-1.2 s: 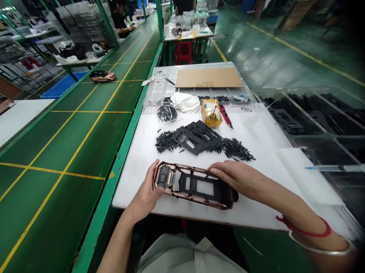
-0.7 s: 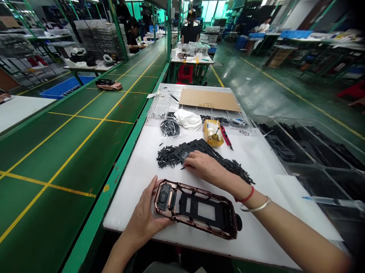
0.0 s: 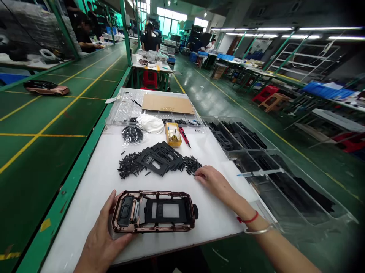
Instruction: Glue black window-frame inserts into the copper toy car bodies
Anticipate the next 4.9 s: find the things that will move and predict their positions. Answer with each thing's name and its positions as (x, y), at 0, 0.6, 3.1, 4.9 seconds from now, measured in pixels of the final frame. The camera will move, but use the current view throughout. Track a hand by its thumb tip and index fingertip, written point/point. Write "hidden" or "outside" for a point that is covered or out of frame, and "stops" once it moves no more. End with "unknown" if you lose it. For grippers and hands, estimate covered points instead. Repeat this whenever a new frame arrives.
left hand: (130, 221)/(112, 192) (119, 237)/(105, 201) (133, 227)/(144, 221) (134, 231)/(145, 222)
right hand: (198, 176)/(197, 177) (176, 208)/(172, 210) unknown

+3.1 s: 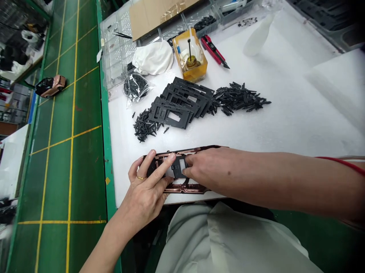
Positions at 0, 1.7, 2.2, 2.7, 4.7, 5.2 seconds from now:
copper toy car body: (184, 170) (186, 174) (190, 179) (191, 178) hidden (184, 179)
white wiping cloth: (154, 58) (154, 58) (154, 58) (154, 58) (140, 17) (202, 178)
left hand: (161, 186)/(172, 179) (164, 188)/(174, 180) (168, 192)/(177, 187) (170, 192)/(173, 184) unknown

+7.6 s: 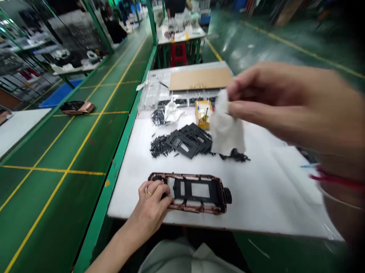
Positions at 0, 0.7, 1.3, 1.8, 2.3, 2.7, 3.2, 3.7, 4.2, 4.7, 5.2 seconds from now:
copper toy car body: (189, 193) (189, 193) (191, 204) (189, 205) (191, 188) (190, 191) (173, 189) (183, 196) (190, 188) stops
left hand: (170, 202)/(173, 201) (167, 200)/(171, 200) (169, 210)/(174, 206) (167, 210)/(174, 205) (175, 204)/(174, 194) (169, 204)/(167, 196) (175, 189)/(171, 184) (174, 187)/(174, 184) (171, 176)/(172, 182) stops

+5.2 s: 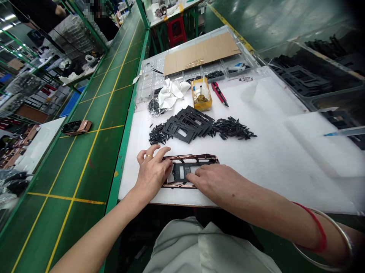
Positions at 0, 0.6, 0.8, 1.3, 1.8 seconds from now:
right hand: (206, 186)/(196, 184) (192, 172)/(180, 167) (191, 172)/(180, 165) (193, 169)/(181, 166) (193, 168)/(182, 164)

